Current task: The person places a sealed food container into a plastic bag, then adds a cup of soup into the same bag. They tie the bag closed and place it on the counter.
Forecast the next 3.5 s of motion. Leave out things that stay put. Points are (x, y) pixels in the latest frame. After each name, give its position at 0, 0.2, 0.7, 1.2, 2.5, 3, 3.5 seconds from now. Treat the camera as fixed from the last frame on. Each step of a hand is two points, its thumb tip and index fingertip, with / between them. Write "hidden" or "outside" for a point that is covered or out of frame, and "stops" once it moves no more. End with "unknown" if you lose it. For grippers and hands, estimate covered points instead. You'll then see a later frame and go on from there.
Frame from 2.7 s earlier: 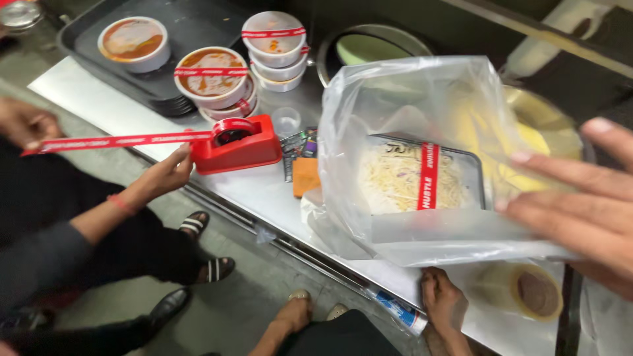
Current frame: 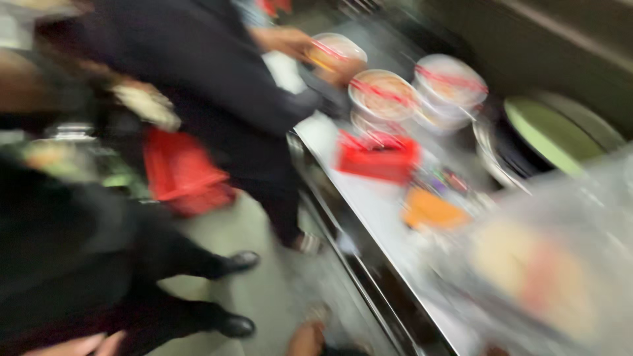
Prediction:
clear plastic bag: (539, 257) (539, 257) (539, 257) outside outside outside outside
rectangular food container with red tape: (534, 277) (534, 277) (534, 277) outside outside outside outside
left hand: (332, 311)/(334, 305) (337, 322)/(340, 317) (372, 346)/(375, 343) outside/(626, 315) outside outside unknown

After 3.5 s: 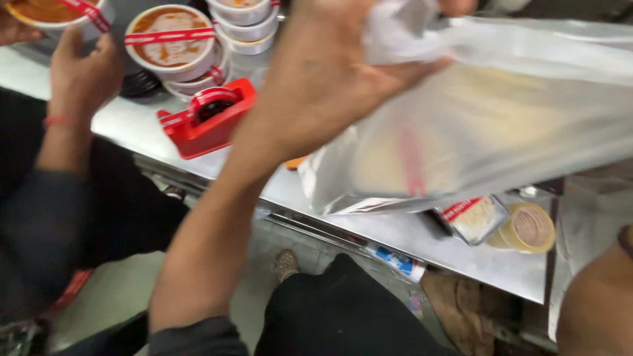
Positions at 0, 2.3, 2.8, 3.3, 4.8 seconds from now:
clear plastic bag: (475, 124) hidden hidden (503, 193) (509, 153)
rectangular food container with red tape: (408, 163) hidden hidden (501, 241) (493, 216)

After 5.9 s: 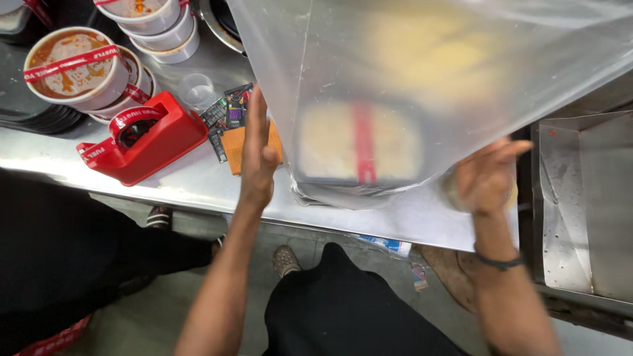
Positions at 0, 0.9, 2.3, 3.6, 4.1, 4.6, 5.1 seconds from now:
clear plastic bag: (396, 99) (374, 73) (351, 50) (375, 61) (362, 123) (355, 127) (351, 120)
rectangular food container with red tape: (360, 143) (349, 143) (315, 111) (352, 82) (359, 139) (356, 149) (354, 137)
left hand: (274, 151)/(262, 92) outside outside outside (365, 104)/(368, 77) (365, 120)/(368, 96) (392, 50)/(379, 40)
right hand: (491, 149)/(471, 113) outside outside outside (413, 83)/(436, 99) (399, 96)/(420, 103) (445, 35)/(442, 29)

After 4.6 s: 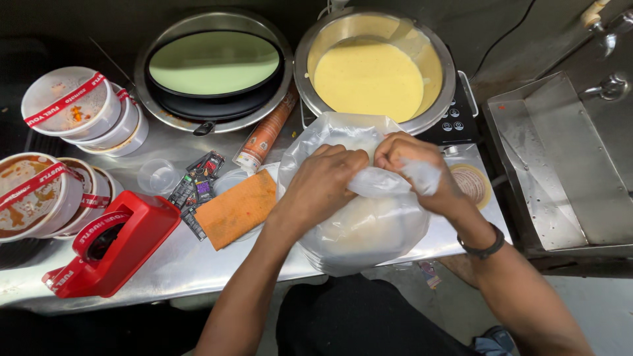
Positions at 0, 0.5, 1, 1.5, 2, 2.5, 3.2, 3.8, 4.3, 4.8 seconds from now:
clear plastic bag: (356, 198) (358, 205) (359, 204) (364, 207) (361, 198) (370, 193) (360, 200) (366, 204) (370, 197) (374, 201)
left hand: (362, 187)/(359, 170) (372, 138)/(359, 132) (395, 127)/(354, 125) (384, 154)/(387, 150) (315, 152)/(327, 146) (343, 192)/(331, 140) (352, 195)/(348, 146) (300, 217)/(291, 155) (321, 211)/(322, 171) (341, 158)/(345, 142)
right hand: (386, 162)/(405, 163) (415, 122)/(410, 117) (383, 153)/(400, 115) (389, 148)/(386, 128) (445, 167)/(427, 175) (443, 198)/(420, 117) (381, 230)/(364, 140) (457, 201)/(414, 147) (403, 208)/(368, 186) (429, 220)/(411, 197)

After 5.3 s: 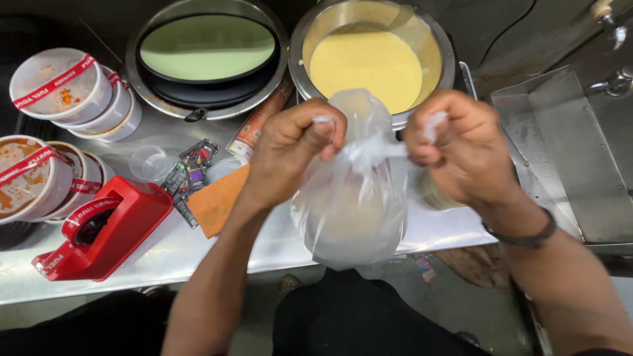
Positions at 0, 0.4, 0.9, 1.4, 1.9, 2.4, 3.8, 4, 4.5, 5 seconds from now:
clear plastic bag: (352, 186) (353, 183) (375, 183) (376, 201) (412, 220) (414, 220) (418, 213) (420, 215) (425, 212) (399, 204)
rectangular food container with red tape: (354, 208) (355, 204) (379, 206) (380, 223) (398, 229) (405, 228) (415, 224) (417, 222) (419, 222) (402, 213)
left hand: (313, 131)/(318, 147) (292, 136)/(300, 159) (359, 139)/(341, 155) (349, 201)/(335, 195) (431, 119)/(424, 155) (431, 142)/(415, 161) (382, 176)/(379, 174) (400, 182)/(397, 173) (425, 177)/(411, 185) (302, 110)/(301, 103)
right hand: (443, 138)/(432, 145) (443, 144)/(449, 145) (480, 140)/(461, 167) (468, 127)/(450, 157) (463, 130)/(441, 151) (444, 108)/(434, 120) (487, 162)/(481, 168) (492, 137)/(488, 151) (481, 159)/(478, 176) (450, 182)/(450, 154)

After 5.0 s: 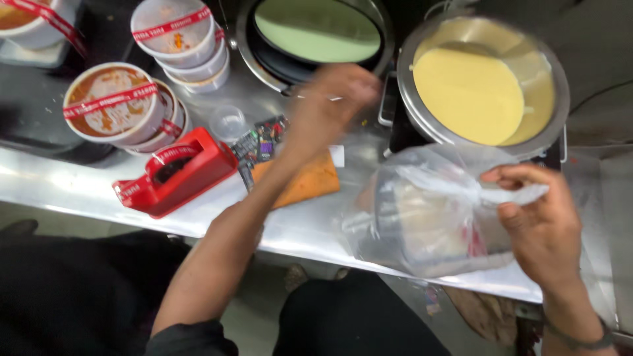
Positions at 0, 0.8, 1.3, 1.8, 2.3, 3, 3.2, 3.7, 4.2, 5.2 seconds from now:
clear plastic bag: (435, 213) (416, 203) (427, 214) (406, 215) (368, 206) (356, 197) (356, 195) (356, 194) (348, 194) (334, 200)
rectangular food container with red tape: (435, 222) (420, 218) (425, 223) (410, 223) (371, 208) (361, 197) (361, 195) (362, 196) (353, 199) (326, 206)
steel ladle: hidden hidden hidden hidden (286, 211) (304, 225) (305, 225) (260, 231) (234, 106) (215, 114)
right hand: (501, 206)/(507, 180) (437, 202)/(440, 183) (448, 208)/(450, 190) (428, 203)/(434, 191) (382, 192)/(390, 182) (371, 184)/(376, 178) (371, 182)/(375, 176) (371, 181)/(373, 174) (367, 184)/(366, 171) (343, 178)/(350, 175)

